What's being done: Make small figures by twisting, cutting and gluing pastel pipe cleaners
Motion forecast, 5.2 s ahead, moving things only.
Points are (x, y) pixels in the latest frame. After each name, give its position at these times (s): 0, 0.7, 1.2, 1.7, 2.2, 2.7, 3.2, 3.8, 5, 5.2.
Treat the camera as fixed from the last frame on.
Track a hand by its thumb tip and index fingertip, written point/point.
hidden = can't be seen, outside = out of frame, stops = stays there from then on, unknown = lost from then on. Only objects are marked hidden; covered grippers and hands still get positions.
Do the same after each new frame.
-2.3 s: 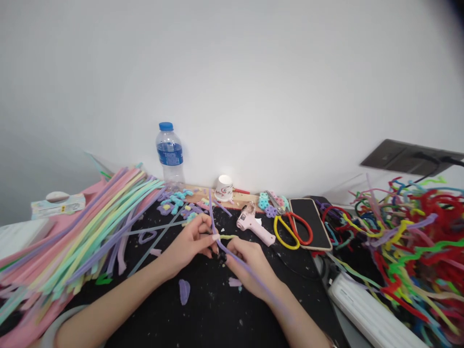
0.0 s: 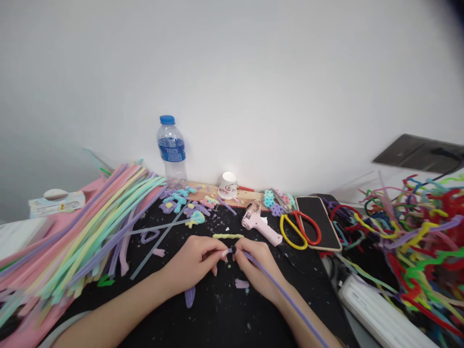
long purple pipe cleaner: (283, 292) (277, 296) (265, 302) (290, 289) (290, 297) (293, 289) (284, 293) (275, 296) (278, 295) (281, 295)
left hand: (226, 252)/(229, 261) (227, 250)/(227, 262) (225, 249)/(222, 261) (228, 242)/(225, 260) (228, 241)/(221, 260) (226, 238)/(223, 257) (227, 242)/(232, 254) (226, 241)/(231, 255) (224, 239)/(224, 262) (227, 243)/(223, 263)

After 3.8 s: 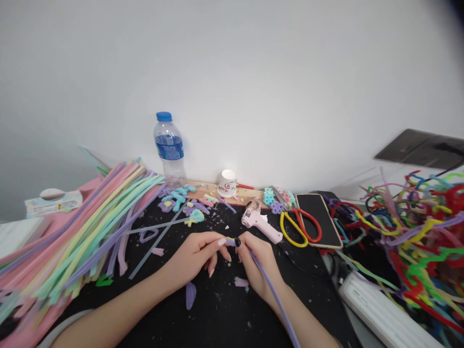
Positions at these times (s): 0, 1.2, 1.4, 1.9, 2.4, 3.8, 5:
long purple pipe cleaner: (276, 295) (278, 293) (281, 293) (277, 298) (278, 294) (272, 298) (288, 291)
left hand: (225, 239)/(231, 253) (223, 237)/(223, 260) (227, 242)/(223, 261) (229, 248)/(217, 264) (226, 239)/(225, 258) (230, 245)/(224, 265) (223, 243)/(220, 257)
right hand: (240, 243)/(241, 258) (235, 246)/(238, 263) (234, 247)/(238, 265) (232, 247)/(237, 266) (236, 244)/(237, 263) (231, 251)/(234, 268) (232, 246)/(234, 266)

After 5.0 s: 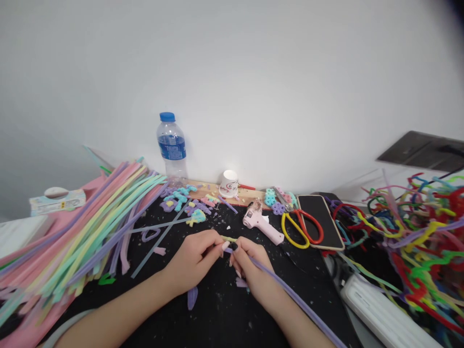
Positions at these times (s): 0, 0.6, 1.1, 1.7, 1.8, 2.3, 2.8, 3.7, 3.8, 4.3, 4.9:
long purple pipe cleaner: (290, 292) (291, 291) (283, 290) (214, 285) (207, 286) (202, 287) (205, 286) (200, 287) (198, 287) (196, 287) (184, 289)
pink hot glue gun: (260, 221) (260, 221) (260, 221) (260, 221) (260, 221) (273, 207) (275, 212) (255, 230) stops
short twisted yellow pipe cleaner: (229, 239) (229, 239) (229, 239) (229, 239) (233, 231) (238, 226) (233, 232) stops
left hand: (225, 243)/(222, 257) (225, 239)/(223, 249) (223, 229)/(224, 241) (214, 220)/(211, 225) (215, 220)/(211, 228) (222, 233)/(224, 242) (222, 231)/(221, 243) (222, 233)/(222, 246) (222, 233)/(222, 246) (222, 233)/(221, 246) (219, 234)/(219, 242)
right hand: (234, 247)/(236, 266) (238, 241)/(237, 260) (235, 242)/(235, 261) (250, 237)/(247, 229) (259, 231)/(260, 217) (270, 220)/(268, 213) (264, 223)/(265, 231) (248, 240)/(250, 244) (247, 240)/(249, 243) (249, 240)/(245, 237) (247, 242)/(242, 229)

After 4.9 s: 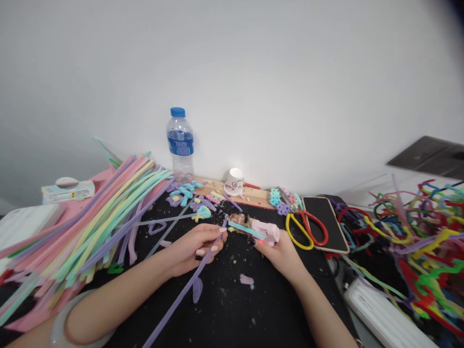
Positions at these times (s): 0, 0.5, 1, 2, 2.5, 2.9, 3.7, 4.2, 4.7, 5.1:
long purple pipe cleaner: (191, 282) (190, 282) (185, 282) (181, 282) (180, 282) (181, 282) (185, 294) (190, 299) stops
pink hot glue gun: (262, 231) (265, 229) (263, 229) (263, 230) (264, 227) (274, 224) (268, 215) stops
left hand: (226, 231)/(226, 239) (225, 229)/(224, 240) (227, 229)/(226, 242) (227, 230)/(225, 242) (227, 230)/(225, 242) (226, 231)/(226, 243) (236, 252)/(230, 272) (238, 269)/(229, 290) (237, 266)/(230, 287) (238, 263)/(230, 284)
right hand: (253, 240)/(247, 227) (256, 237)/(251, 230) (255, 239)/(252, 237) (255, 240)/(261, 248) (255, 238)/(264, 247) (262, 232)/(265, 241) (274, 227)/(276, 210) (244, 241)/(247, 263) (243, 245)/(249, 265) (246, 240)/(249, 260)

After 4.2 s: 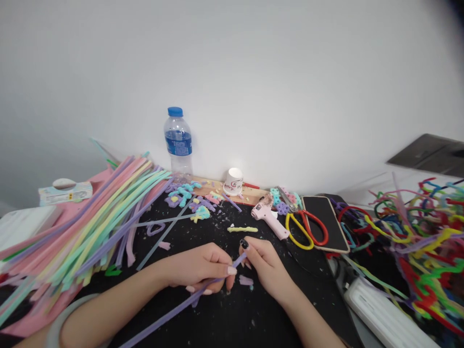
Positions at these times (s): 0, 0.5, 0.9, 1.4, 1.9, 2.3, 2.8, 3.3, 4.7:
left hand: (237, 270)/(228, 291) (236, 267)/(229, 289) (237, 264)/(229, 285) (235, 262)/(229, 283) (236, 261)/(229, 282) (236, 263)/(229, 283) (235, 262)/(229, 282) (236, 260)/(230, 280) (237, 265)/(229, 286)
right hand: (243, 241)/(246, 264) (242, 246)/(248, 265) (245, 241)/(248, 261) (240, 245)/(244, 262) (242, 249)/(246, 262) (244, 242)/(249, 261) (241, 248)/(242, 256) (240, 249)/(243, 257) (239, 245)/(242, 266)

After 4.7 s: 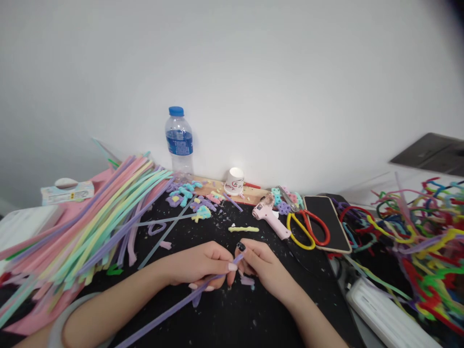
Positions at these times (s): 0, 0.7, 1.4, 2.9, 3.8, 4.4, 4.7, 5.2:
long purple pipe cleaner: (186, 301) (185, 301) (187, 306) (243, 281) (285, 284) (313, 235) (332, 237) (332, 238)
left hand: (238, 265)/(231, 286) (237, 265)/(231, 285) (238, 269)/(237, 287) (226, 225)/(224, 232) (229, 228)/(226, 234) (233, 246)/(232, 257) (228, 231)/(237, 235) (226, 227)/(234, 232)
right hand: (240, 244)/(243, 266) (234, 251)/(242, 266) (235, 251)/(242, 267) (250, 238)/(251, 246) (246, 241)/(251, 261) (250, 235)/(255, 260) (254, 232)/(257, 257) (253, 233)/(257, 257)

